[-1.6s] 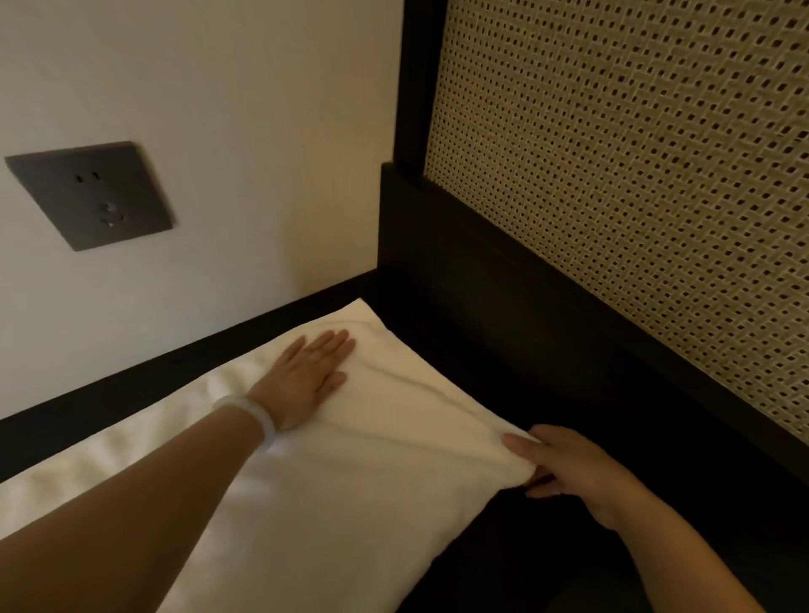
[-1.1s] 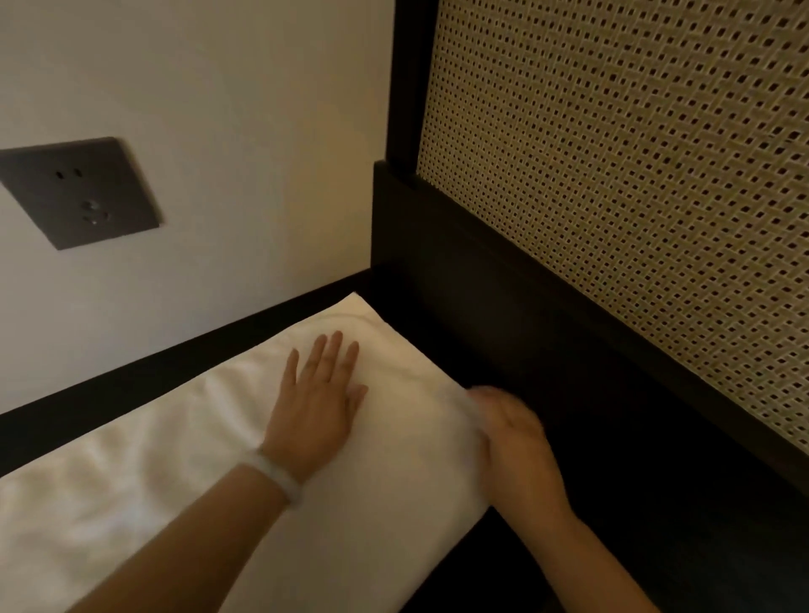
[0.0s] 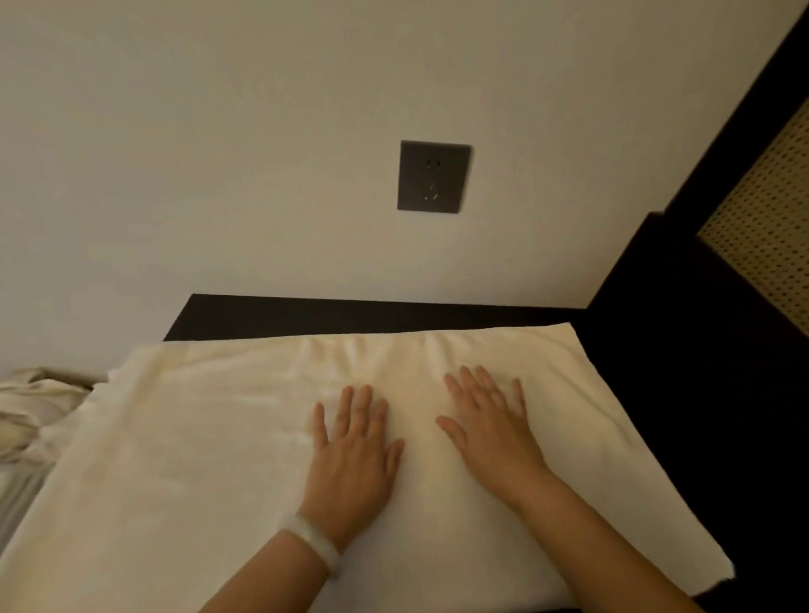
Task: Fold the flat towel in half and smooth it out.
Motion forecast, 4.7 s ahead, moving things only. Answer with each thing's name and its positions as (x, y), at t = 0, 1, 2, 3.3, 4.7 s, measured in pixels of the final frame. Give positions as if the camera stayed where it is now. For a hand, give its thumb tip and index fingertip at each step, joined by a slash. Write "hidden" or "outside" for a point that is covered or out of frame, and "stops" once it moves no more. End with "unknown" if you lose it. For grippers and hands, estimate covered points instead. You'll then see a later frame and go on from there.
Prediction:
left hand: (399, 437)/(382, 391) (419, 384)/(413, 343) (347, 373)/(338, 336) (355, 464)/(347, 407) (431, 502)/(435, 452)
right hand: (439, 411)/(448, 370) (550, 344)/(568, 316) (530, 344)/(541, 317) (538, 451)/(546, 405) (579, 508)/(611, 460)

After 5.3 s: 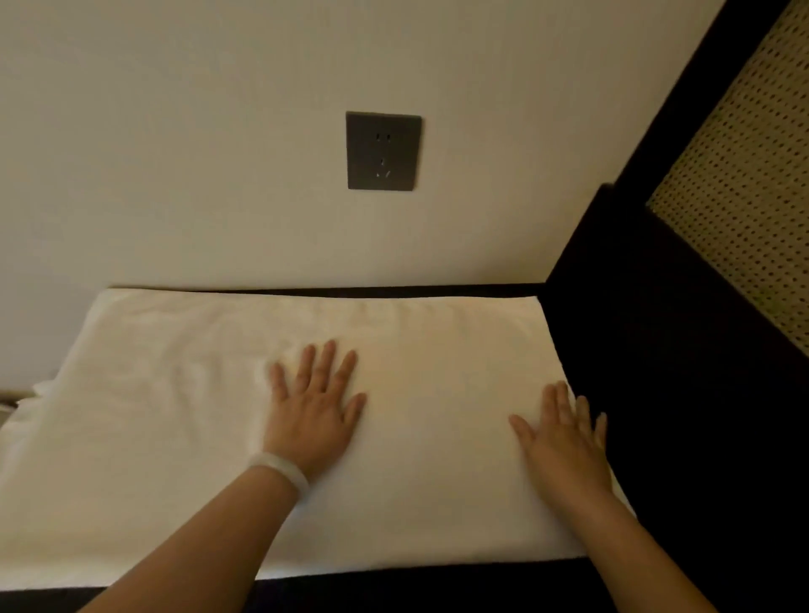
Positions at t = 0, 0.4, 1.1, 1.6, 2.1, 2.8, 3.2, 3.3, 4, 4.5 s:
flat white towel: (310, 417) (310, 417) (315, 415) (215, 435) (218, 431) (286, 435) (287, 442) (287, 444) (296, 434) (297, 432)
left hand: (358, 393)/(349, 348) (359, 392)/(351, 348) (359, 396)/(351, 349) (258, 365)/(278, 360) (251, 412)/(257, 364) (374, 470)/(349, 447) (381, 484)/(362, 522) (384, 472)/(388, 497) (395, 490)/(371, 500) (390, 400)/(360, 382)
right hand: (520, 410)/(559, 380) (477, 322)/(487, 296) (551, 403)/(561, 402) (334, 360)/(337, 327) (355, 396)/(365, 354) (515, 509)/(507, 457) (494, 551)/(504, 507) (516, 556)/(526, 528) (576, 524)/(546, 471) (460, 407)/(485, 355)

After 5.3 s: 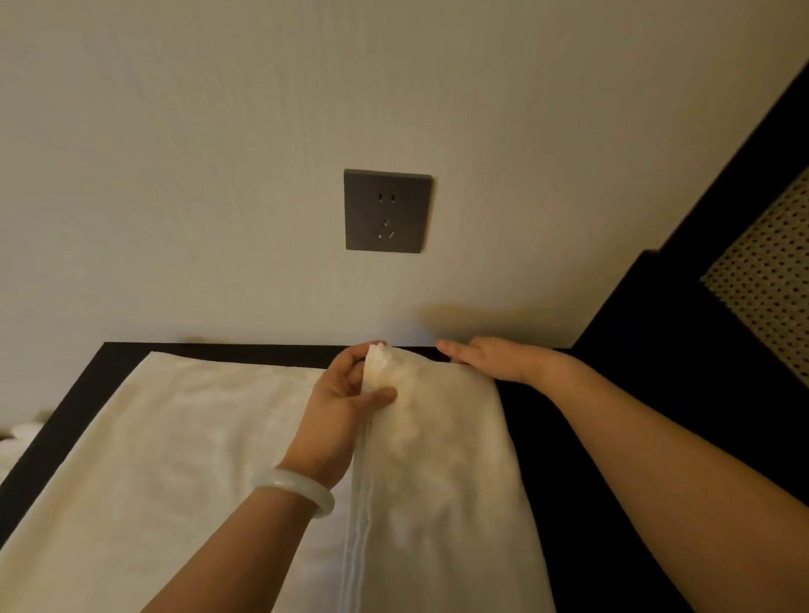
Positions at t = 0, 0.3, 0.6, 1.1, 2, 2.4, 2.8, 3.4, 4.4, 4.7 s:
flat white towel: (297, 487) (303, 493) (298, 490) (282, 523) stops
left hand: (394, 396)/(385, 353) (381, 389)/(363, 369) (377, 379)/(374, 364) (412, 393)/(399, 356) (421, 419)/(419, 377) (453, 470)/(443, 409) (434, 514)/(435, 454) outside/(439, 548) (158, 554)/(153, 484) (97, 520)/(92, 464)
right hand: (435, 343)/(445, 381) (459, 361)/(478, 370) (461, 361)/(481, 379) (456, 372)/(471, 348) (461, 438)/(488, 396) (467, 461)/(495, 418) (479, 520)/(511, 470) (514, 608)/(541, 542) (314, 531)/(352, 466) (343, 530)/(381, 478)

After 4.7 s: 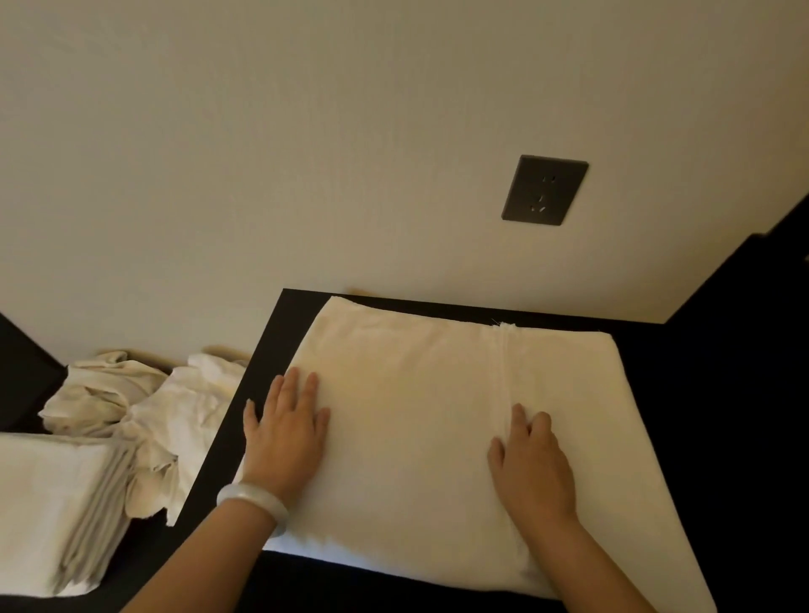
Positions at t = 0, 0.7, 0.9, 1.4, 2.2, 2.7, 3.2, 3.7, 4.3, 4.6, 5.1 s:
flat white towel: (455, 436) (482, 442) (524, 452) (535, 457) (414, 477) (409, 473) (415, 459) (412, 457) (401, 459) (402, 458) (404, 453)
left hand: (326, 402)/(312, 367) (391, 394)/(390, 368) (513, 390)/(493, 352) (569, 441)/(585, 396) (364, 439)/(360, 392) (299, 412)/(290, 409) (312, 360)/(300, 361) (296, 355)/(286, 356) (520, 424)/(529, 386) (521, 429)/(532, 390) (523, 432)/(531, 390)
right hand: (498, 432)/(522, 400) (514, 421)/(514, 399) (566, 421)/(552, 408) (615, 452)/(641, 438) (437, 400)/(433, 365) (511, 400)/(518, 392) (529, 378)/(525, 375) (526, 370)/(528, 375) (535, 410)/(538, 405) (552, 482)/(549, 499) (565, 501)/(579, 513)

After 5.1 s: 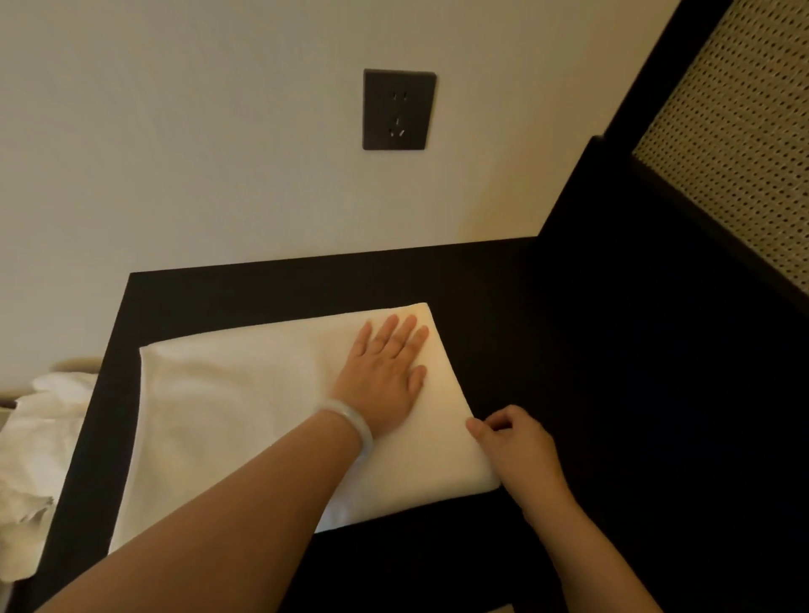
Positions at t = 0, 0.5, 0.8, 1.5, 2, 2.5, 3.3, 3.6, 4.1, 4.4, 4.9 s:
left hand: (422, 363)/(424, 322) (416, 359)/(423, 322) (443, 355)/(451, 325) (400, 353)/(397, 314) (246, 388)/(231, 337) (97, 465)/(114, 461) (123, 525)/(124, 540) (146, 467)/(126, 504) (140, 443)/(121, 473) (144, 443)/(131, 461) (214, 444)/(199, 391)
right hand: (468, 414)/(482, 421) (433, 408)/(453, 366) (435, 404)/(456, 364) (437, 409)/(453, 367) (304, 386)/(300, 333) (166, 387)/(158, 341) (147, 396)/(143, 356) (175, 377)/(178, 332) (336, 430)/(348, 375) (336, 435)/(347, 375) (329, 436)/(334, 377)

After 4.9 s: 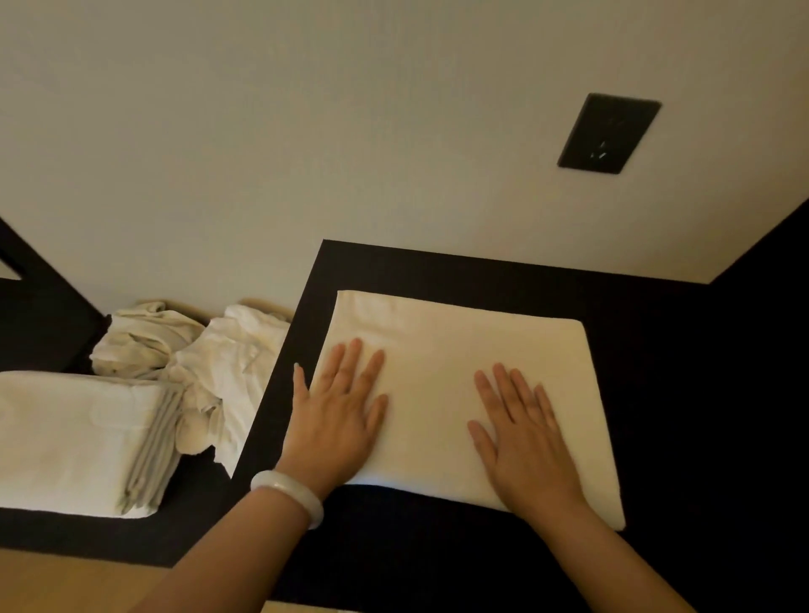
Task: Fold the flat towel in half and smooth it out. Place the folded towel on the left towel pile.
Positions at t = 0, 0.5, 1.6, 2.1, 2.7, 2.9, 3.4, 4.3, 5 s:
flat white towel: (458, 398) (458, 398) (448, 400) (324, 424) (11, 481) outside (44, 425) (30, 423) (30, 423)
left hand: (384, 392)/(376, 346) (453, 356)/(450, 314) (329, 351)/(325, 367) (174, 394)/(176, 399) outside outside outside (16, 441)/(24, 394) (134, 420)/(143, 380)
right hand: (474, 418)/(487, 367) (457, 356)/(462, 316) (557, 385)/(552, 385) (420, 355)/(425, 335) (120, 427)/(149, 406) (76, 422)/(105, 402) (130, 413)/(165, 407) (78, 429)/(105, 383) (218, 398)/(269, 370)

